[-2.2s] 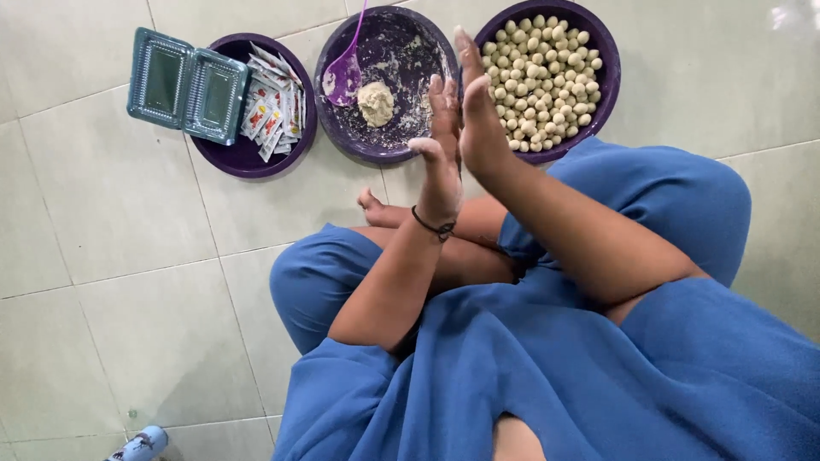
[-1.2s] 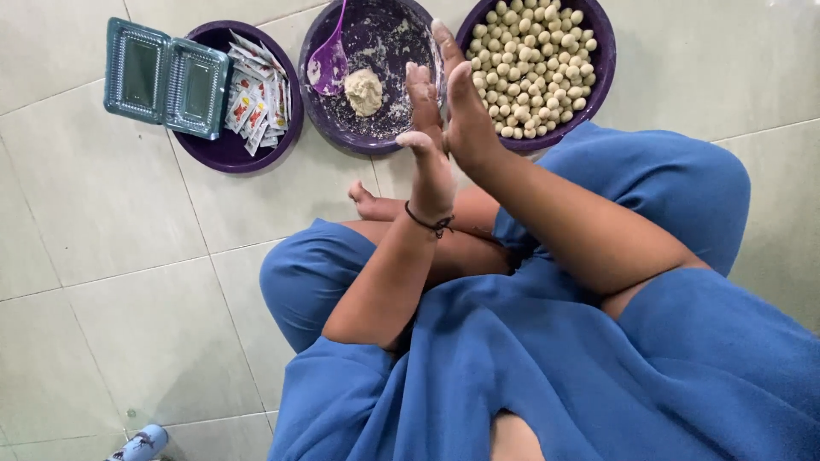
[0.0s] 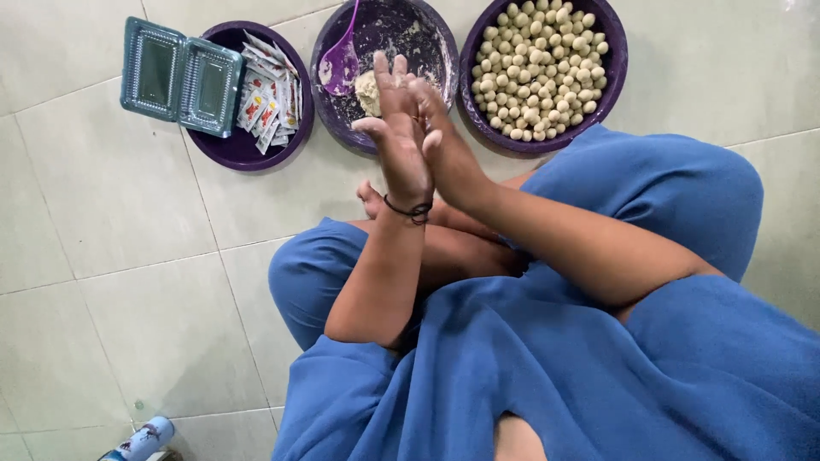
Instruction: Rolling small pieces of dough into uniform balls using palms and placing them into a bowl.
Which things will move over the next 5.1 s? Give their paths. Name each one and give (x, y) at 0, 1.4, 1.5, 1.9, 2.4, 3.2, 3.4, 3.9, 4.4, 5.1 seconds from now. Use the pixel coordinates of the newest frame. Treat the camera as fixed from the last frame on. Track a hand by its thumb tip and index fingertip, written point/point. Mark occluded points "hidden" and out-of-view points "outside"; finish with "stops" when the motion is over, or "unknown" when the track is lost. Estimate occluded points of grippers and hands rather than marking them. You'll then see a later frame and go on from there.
small round dough ball: hidden (468, 94) (459, 91) (478, 77) (579, 41) hidden hidden hidden hidden hidden
left hand: (360, 129)/(382, 57) (373, 98)/(457, 77) (371, 99)/(447, 77) (403, 70)/(467, 63) (536, 5)/(572, 21) (364, 16)/(386, 15) (336, 47)/(340, 54) (372, 92)/(369, 77) (375, 95)/(383, 106) (364, 108)/(369, 96)
right hand: (432, 135)/(410, 75) (519, 27)/(469, 30) (505, 36)/(457, 49) (516, 34)/(479, 51) outside/(601, 16) outside (466, 17)/(469, 21) (400, 83)/(397, 70) (394, 87)/(395, 88) (389, 82)/(385, 88)

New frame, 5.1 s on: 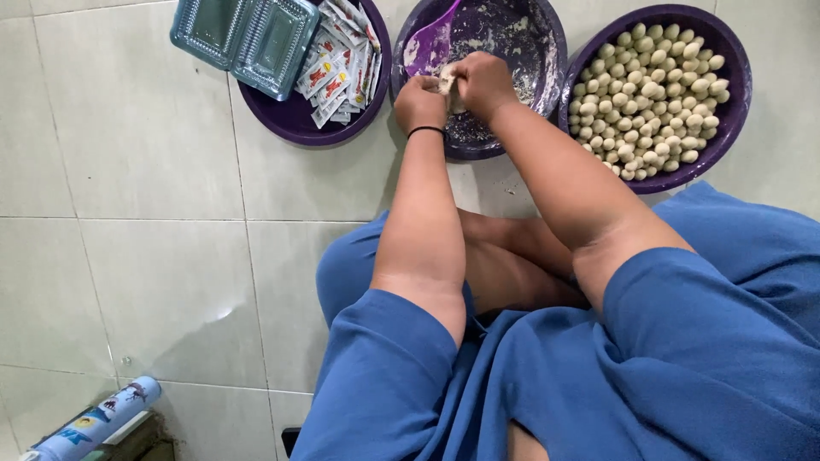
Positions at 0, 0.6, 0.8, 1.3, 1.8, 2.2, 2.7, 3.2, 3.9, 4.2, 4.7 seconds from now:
small piece of dough: hidden hidden hidden (472, 68) (507, 58) (544, 161) (551, 182) (537, 177) (536, 159) (542, 177) (530, 179)
left hand: (431, 99)/(438, 87) (432, 100)/(442, 91) (436, 89)/(444, 75) (441, 93)/(448, 74) (497, 55)/(509, 59) (530, 159)/(533, 153) (541, 176)/(540, 168) (528, 163)/(525, 160) (523, 147)/(526, 144) (484, 137)/(536, 114) (454, 145)/(555, 100)
right hand: (462, 76)/(455, 81) (464, 75)/(453, 72) (469, 82)/(460, 72) (473, 64)/(472, 65) (516, 60)/(514, 47) (566, 169)/(557, 170) (570, 197)/(564, 190) (546, 201)/(551, 187) (547, 181)/(555, 174) (549, 186)/(554, 189) (628, 163)/(601, 153)

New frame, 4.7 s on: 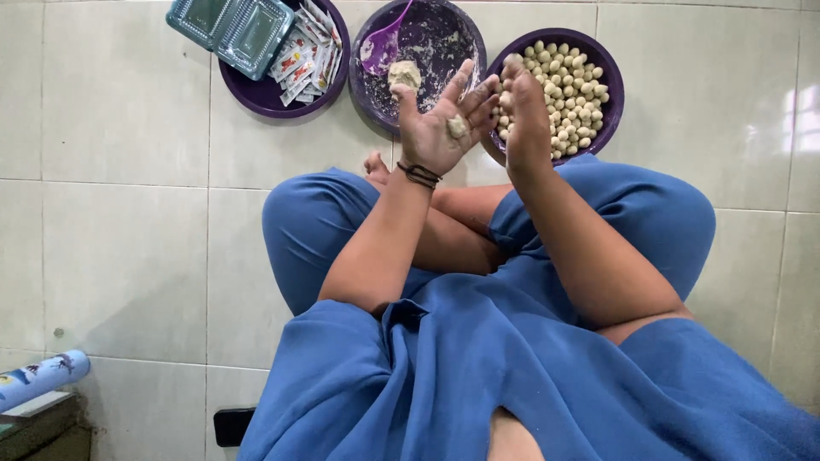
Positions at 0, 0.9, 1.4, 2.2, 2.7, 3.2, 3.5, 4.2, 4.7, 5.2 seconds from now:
left hand: (393, 87)/(473, 65) (432, 106)/(465, 67) (433, 108)/(476, 79) (458, 113)/(485, 84) (417, 105)/(442, 57) (443, 113)/(451, 74) (470, 117)/(468, 84) (434, 113)/(455, 68) (449, 108)/(445, 73) (446, 119)/(463, 77)
right hand: (511, 81)/(498, 84) (505, 79)/(487, 48) (512, 78)/(499, 43) (476, 101)/(460, 79) (489, 95)/(471, 74) (493, 104)/(479, 85) (524, 85)/(502, 58) (536, 83)/(520, 56) (496, 107)/(481, 86) (508, 83)/(489, 66)

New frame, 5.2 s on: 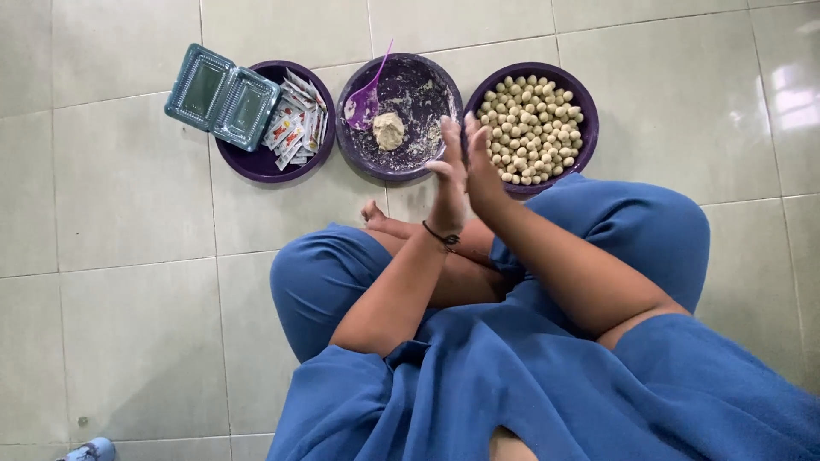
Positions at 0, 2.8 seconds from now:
left hand: (433, 162)/(443, 120) (421, 151)/(417, 112)
right hand: (485, 121)/(466, 107) (460, 134)/(444, 130)

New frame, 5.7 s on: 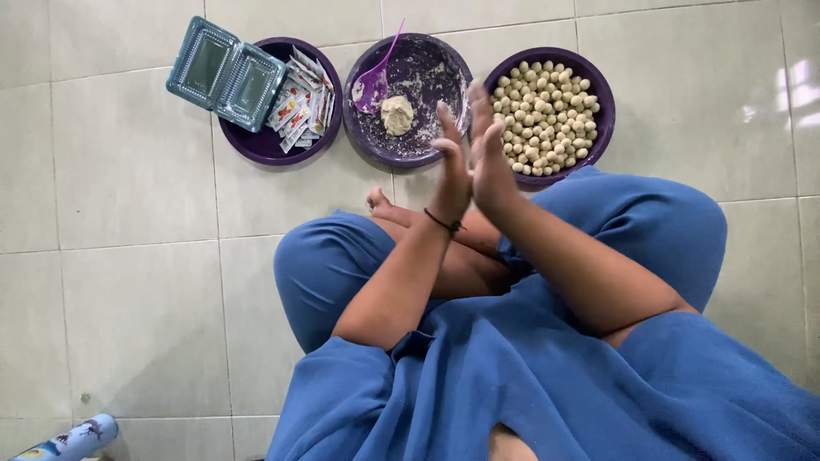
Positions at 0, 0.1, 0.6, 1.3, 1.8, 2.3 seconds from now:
left hand: (449, 135)/(447, 105) (460, 141)/(463, 109) (454, 154)/(459, 112) (415, 141)/(427, 100) (407, 148)/(426, 96) (402, 142)/(427, 94)
right hand: (500, 127)/(473, 85) (510, 111)/(496, 74) (497, 117)/(497, 75) (470, 154)/(460, 118) (468, 156)/(462, 118) (468, 162)/(457, 116)

